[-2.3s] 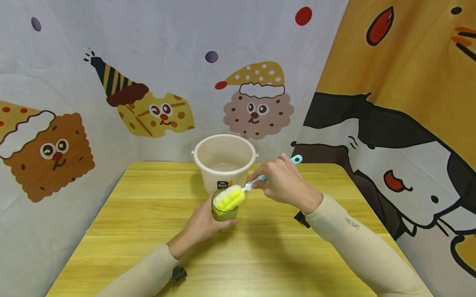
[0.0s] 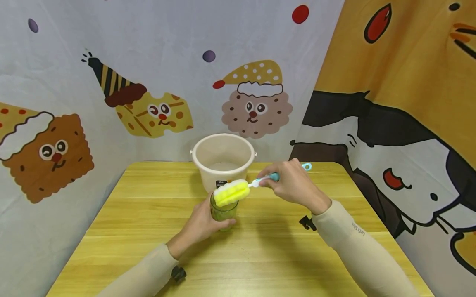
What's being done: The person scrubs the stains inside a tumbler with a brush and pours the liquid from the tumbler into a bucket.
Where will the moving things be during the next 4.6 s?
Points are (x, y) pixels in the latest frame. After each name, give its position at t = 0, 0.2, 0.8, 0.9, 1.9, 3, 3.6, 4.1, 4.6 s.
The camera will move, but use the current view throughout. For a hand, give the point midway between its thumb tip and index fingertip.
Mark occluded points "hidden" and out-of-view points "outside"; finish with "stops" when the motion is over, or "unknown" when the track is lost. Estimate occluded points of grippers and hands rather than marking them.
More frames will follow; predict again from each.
yellow sponge brush with blue handle: (261, 181) (260, 182) (259, 185) (259, 185) (272, 182) (284, 180) (294, 187) (297, 191) (296, 196)
right hand: (259, 182) (261, 183) (263, 185) (263, 186) (276, 188) (292, 190) (297, 192) (298, 195) (298, 199)

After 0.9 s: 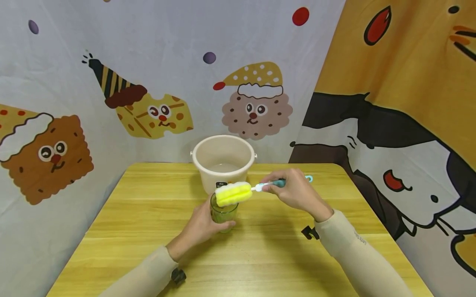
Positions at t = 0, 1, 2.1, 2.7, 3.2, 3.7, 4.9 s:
yellow sponge brush with blue handle: (263, 186) (277, 183) (287, 182) (296, 189) (299, 192) (298, 198) (295, 199)
right hand: (264, 187) (276, 190) (292, 191) (297, 194) (299, 196) stops

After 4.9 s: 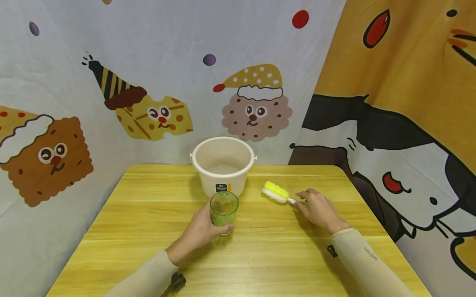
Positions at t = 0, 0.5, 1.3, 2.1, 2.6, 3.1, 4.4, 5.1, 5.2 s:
yellow sponge brush with blue handle: (295, 202) (267, 191) stops
right hand: (298, 200) (289, 187) (267, 169) (248, 150) (242, 146) (238, 146) unknown

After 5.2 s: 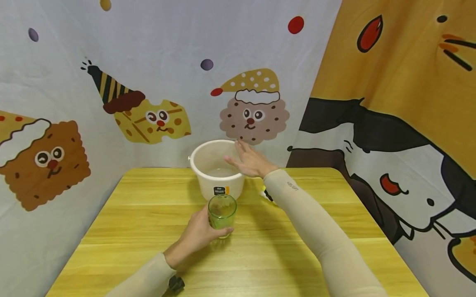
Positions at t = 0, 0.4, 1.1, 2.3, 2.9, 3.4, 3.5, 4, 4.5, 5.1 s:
green glass tumbler: (222, 215) (222, 215) (220, 208) (215, 180) (208, 161) (205, 150) (205, 148) (203, 143) stops
left hand: (229, 216) (229, 215) (228, 209) (222, 180) (214, 166) (208, 154) (207, 151) (205, 148) (202, 144) (202, 145)

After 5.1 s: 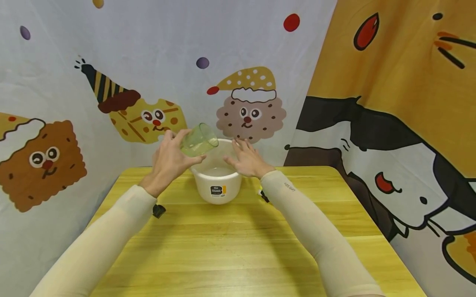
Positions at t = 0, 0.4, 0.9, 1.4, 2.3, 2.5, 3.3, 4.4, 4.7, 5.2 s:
left hand: (198, 144) (197, 144) (197, 143) (196, 143) (197, 142) (197, 142) (196, 142) (194, 137) (197, 137) (195, 132)

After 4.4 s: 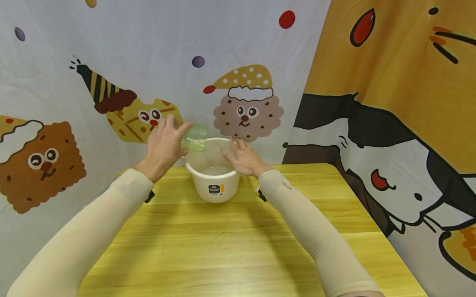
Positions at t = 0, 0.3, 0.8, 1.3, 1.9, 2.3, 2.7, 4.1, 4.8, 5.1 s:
green glass tumbler: (193, 138) (195, 139) (198, 141) (198, 142) (196, 143) (194, 145) (194, 146) (194, 157) (195, 167) (195, 173)
left hand: (191, 137) (194, 136) (191, 132) (195, 136) (193, 138) (193, 143) (193, 145) (195, 160) (197, 173) (197, 178)

